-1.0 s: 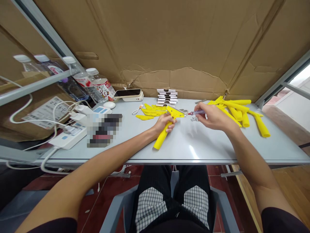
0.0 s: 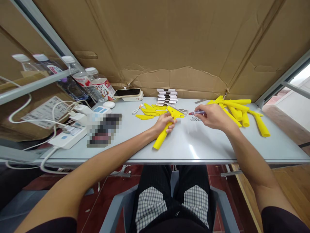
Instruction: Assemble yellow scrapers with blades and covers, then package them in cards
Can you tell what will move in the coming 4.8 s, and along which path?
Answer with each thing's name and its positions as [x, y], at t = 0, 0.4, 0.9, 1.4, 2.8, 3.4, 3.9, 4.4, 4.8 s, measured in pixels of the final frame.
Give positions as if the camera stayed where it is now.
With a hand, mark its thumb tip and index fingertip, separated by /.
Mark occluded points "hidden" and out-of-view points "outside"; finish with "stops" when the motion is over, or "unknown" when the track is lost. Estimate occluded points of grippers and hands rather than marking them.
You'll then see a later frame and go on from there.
yellow plastic scraper: [165, 127] [165, 127] [165, 126] [166, 126] [169, 123] [173, 126] [174, 128] [172, 128] [171, 127]
small screwdriver with clear and red handle: [193, 113] [194, 115] [192, 116] [208, 114] [210, 121] stops
left hand: [175, 122]/[174, 118] [174, 121]/[172, 117] [175, 119]/[171, 116] [172, 118]/[173, 118] [175, 108]/[174, 110] [180, 120]/[174, 113] [183, 122]/[177, 118] [184, 123]/[180, 118] [184, 124]/[180, 119]
right hand: [196, 114]/[195, 113] [194, 115]/[193, 115] [196, 119]/[189, 118] [211, 119]/[209, 117] [207, 118]/[205, 113] [206, 117]/[204, 118] [203, 116]/[201, 117] [201, 115]/[198, 115] [201, 115]/[197, 116]

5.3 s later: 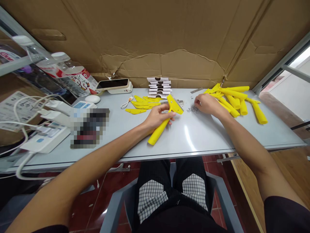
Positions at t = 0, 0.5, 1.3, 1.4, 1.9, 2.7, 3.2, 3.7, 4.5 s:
left hand: [179, 114]/[177, 111] [175, 111]/[171, 113] [176, 113]/[172, 113] [176, 113]/[172, 113] [175, 113]/[173, 113] [180, 110]/[175, 111] [180, 111]/[175, 112] [173, 114]/[168, 94] [172, 117]/[177, 109]
right hand: [196, 104]/[195, 106] [177, 109]/[178, 111] [177, 110]/[177, 112] [177, 110]/[177, 112] [177, 110]/[179, 112] [184, 108]/[186, 103] [181, 111]/[182, 109] [203, 103]/[199, 103] [181, 109]/[183, 113]

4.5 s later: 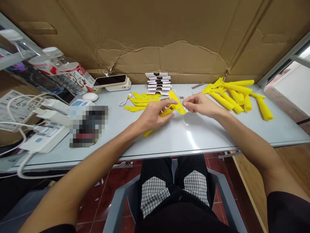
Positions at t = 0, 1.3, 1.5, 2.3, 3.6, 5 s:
yellow plastic scraper: [166, 113] [164, 116] [165, 116] [167, 119] [168, 124] [168, 124]
left hand: [172, 114]/[177, 105] [174, 108]/[170, 101] [174, 107]/[171, 103] [177, 110]/[175, 106] [182, 115]/[175, 111] [182, 116]/[175, 112]
right hand: [181, 106]/[183, 110] [205, 102]/[203, 104] [206, 105]/[204, 107] [206, 108]/[205, 109] [180, 109]/[181, 110] [177, 111]/[185, 104]

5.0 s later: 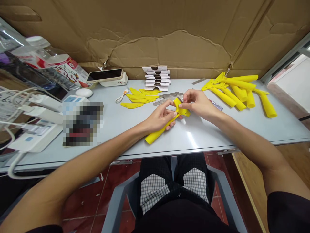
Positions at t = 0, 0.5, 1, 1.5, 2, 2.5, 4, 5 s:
yellow plastic scraper: [167, 122] [167, 120] [164, 115] stops
small screwdriver with clear and red handle: [215, 104] [215, 104] [215, 104] [213, 102] [209, 95] [194, 99] [192, 100] [180, 100]
left hand: [182, 113]/[175, 109] [181, 112]/[174, 108] [173, 106]/[170, 103] [175, 111]/[172, 107] [173, 109]/[173, 107] stops
right hand: [177, 108]/[185, 101] [178, 106]/[186, 101] [209, 101]/[210, 97] [210, 105]/[209, 101] [207, 103]/[207, 100] [191, 103]/[186, 103] [191, 101]/[186, 102] [189, 99]/[186, 100]

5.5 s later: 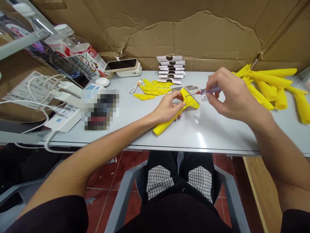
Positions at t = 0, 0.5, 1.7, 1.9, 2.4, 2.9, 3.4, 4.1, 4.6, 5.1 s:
right hand: [208, 93]/[201, 92] [209, 95]/[204, 87] [206, 95]/[203, 87] [211, 95]/[204, 90] [207, 93]/[207, 96] [211, 94]/[207, 91] [211, 96]/[205, 90] [205, 90]/[212, 97] [208, 93]/[206, 92] [211, 96]/[204, 90]

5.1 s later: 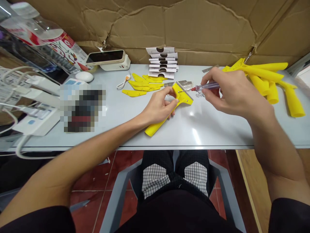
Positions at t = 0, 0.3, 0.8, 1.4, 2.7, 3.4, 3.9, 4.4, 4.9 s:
small screwdriver with clear and red handle: [200, 88] [199, 89] [199, 88] [199, 88] [199, 88] [199, 88] [198, 93] [197, 90] [200, 97]
right hand: [205, 91]/[199, 85] [202, 90]/[201, 86] [200, 88]/[200, 87] [201, 92]/[196, 85] [205, 94]/[199, 86] [202, 90]/[199, 86] [200, 86]/[204, 94] [198, 94]/[195, 92] [197, 99]/[190, 100]

